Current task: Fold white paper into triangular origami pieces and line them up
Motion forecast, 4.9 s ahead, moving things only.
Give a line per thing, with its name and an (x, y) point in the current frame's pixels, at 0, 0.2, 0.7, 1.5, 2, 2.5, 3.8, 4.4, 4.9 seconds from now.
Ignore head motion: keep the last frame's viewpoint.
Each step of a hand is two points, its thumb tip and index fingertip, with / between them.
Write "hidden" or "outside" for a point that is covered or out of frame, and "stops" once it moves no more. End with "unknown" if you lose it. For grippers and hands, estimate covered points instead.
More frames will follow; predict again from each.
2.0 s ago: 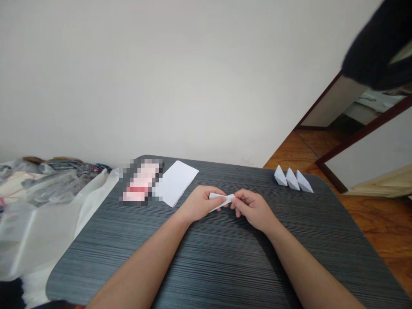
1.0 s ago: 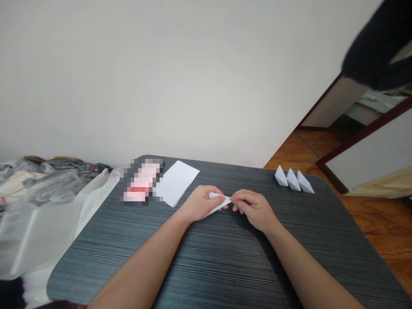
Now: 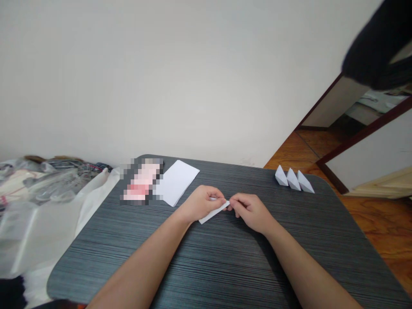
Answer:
white folded origami paper: (215, 210) (215, 210) (215, 212) (227, 221) (231, 191) (228, 189) (223, 195) (223, 196) (220, 192)
left hand: (225, 200)/(227, 206) (226, 201)/(227, 205) (228, 202)/(230, 208) (228, 203)/(234, 204) (218, 192)/(222, 198) (216, 191)/(220, 196) (224, 198)/(223, 205) (225, 199)/(224, 207) (223, 193)/(220, 204)
right hand: (232, 202)/(229, 210) (233, 203)/(229, 210) (232, 202)/(230, 209) (232, 200)/(231, 207) (249, 186)/(240, 187) (242, 191)/(244, 188) (236, 197)/(235, 204) (236, 196)/(235, 198) (237, 199)/(230, 193)

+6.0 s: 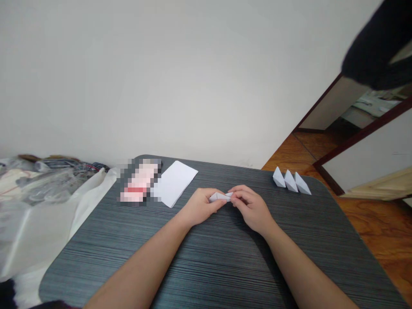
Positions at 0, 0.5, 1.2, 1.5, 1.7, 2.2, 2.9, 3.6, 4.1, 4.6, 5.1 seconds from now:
right hand: (234, 198)/(232, 205) (233, 199)/(232, 197) (234, 198)/(233, 205) (233, 200)/(232, 206) (232, 201)/(233, 208) (232, 202)/(231, 206) (235, 203)/(227, 206) (231, 203)/(232, 214) stops

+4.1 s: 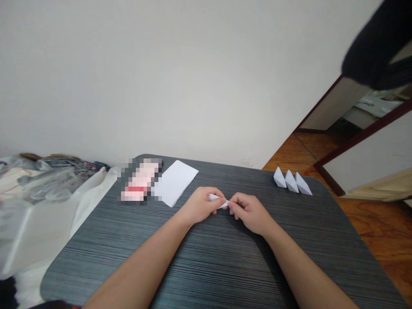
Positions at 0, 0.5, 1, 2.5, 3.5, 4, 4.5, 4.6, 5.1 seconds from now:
white folded origami paper: (220, 202) (220, 202) (221, 202) (229, 206) (228, 200) (226, 198) stops
left hand: (226, 200)/(226, 203) (225, 200)/(227, 204) (224, 196)/(225, 203) (228, 202)/(230, 206) (229, 203)/(230, 190) (223, 197)/(227, 186) (227, 199)/(227, 188) (227, 200)/(228, 191) (226, 201)/(227, 198)
right hand: (231, 204)/(232, 212) (231, 204)/(232, 212) (232, 203)/(233, 211) (232, 199)/(233, 199) (232, 199)/(231, 197) (237, 197)/(229, 192) (237, 201)/(226, 195) (236, 201)/(227, 191) (236, 196)/(232, 203)

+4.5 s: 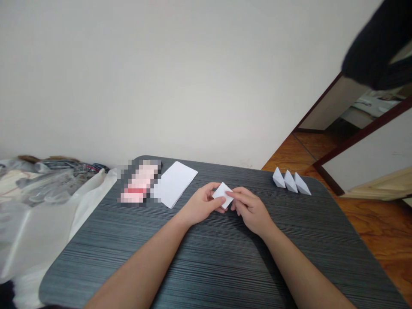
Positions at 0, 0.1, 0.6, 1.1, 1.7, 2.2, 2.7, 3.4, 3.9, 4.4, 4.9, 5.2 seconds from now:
white folded origami paper: (223, 195) (224, 196) (223, 198) (224, 196) (225, 199) (227, 205) (229, 208) (225, 197) (224, 199) (226, 198) stops
left hand: (227, 199)/(227, 189) (226, 201)/(227, 192) (226, 202)/(227, 199) (226, 201)/(227, 200) (227, 203)/(227, 201) (228, 204)/(227, 210) (229, 207)/(227, 212) (226, 198)/(225, 203) (224, 193)/(226, 205) stops
right hand: (237, 201)/(226, 195) (236, 201)/(227, 191) (236, 197)/(231, 204) (236, 197)/(235, 206) (235, 198)/(236, 208) (233, 199)/(234, 206) (233, 198)/(233, 204) (234, 198)/(236, 207) stops

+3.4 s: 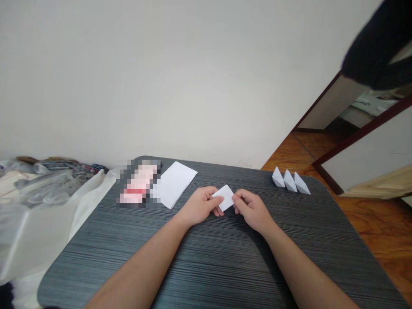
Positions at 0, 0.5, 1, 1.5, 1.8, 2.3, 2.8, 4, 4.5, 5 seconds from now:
right hand: (234, 197)/(236, 207) (233, 198)/(237, 209) (235, 197)/(239, 208) (236, 195)/(239, 207) (236, 195)/(239, 207) (234, 197)/(238, 209) (231, 202)/(237, 213) (229, 209)/(228, 204) (233, 200)/(233, 205) (235, 197)/(236, 203)

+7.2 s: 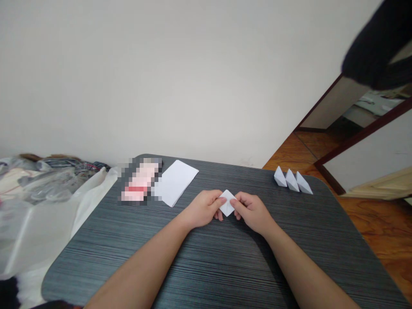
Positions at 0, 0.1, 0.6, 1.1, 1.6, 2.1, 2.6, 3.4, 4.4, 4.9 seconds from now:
left hand: (228, 198)/(227, 209) (228, 199)/(227, 210) (229, 202)/(226, 212) (226, 198)/(226, 207) (226, 197)/(224, 208) (227, 199)/(225, 211) (225, 196)/(224, 207) (221, 192)/(222, 203) (225, 198)/(224, 207) (221, 191)/(221, 199)
right hand: (232, 201)/(235, 210) (232, 202)/(235, 211) (231, 203)/(235, 213) (234, 199)/(237, 210) (235, 198)/(238, 210) (231, 202)/(234, 212) (233, 198)/(235, 209) (238, 194)/(239, 208) (235, 200)/(237, 211) (235, 199)/(237, 210)

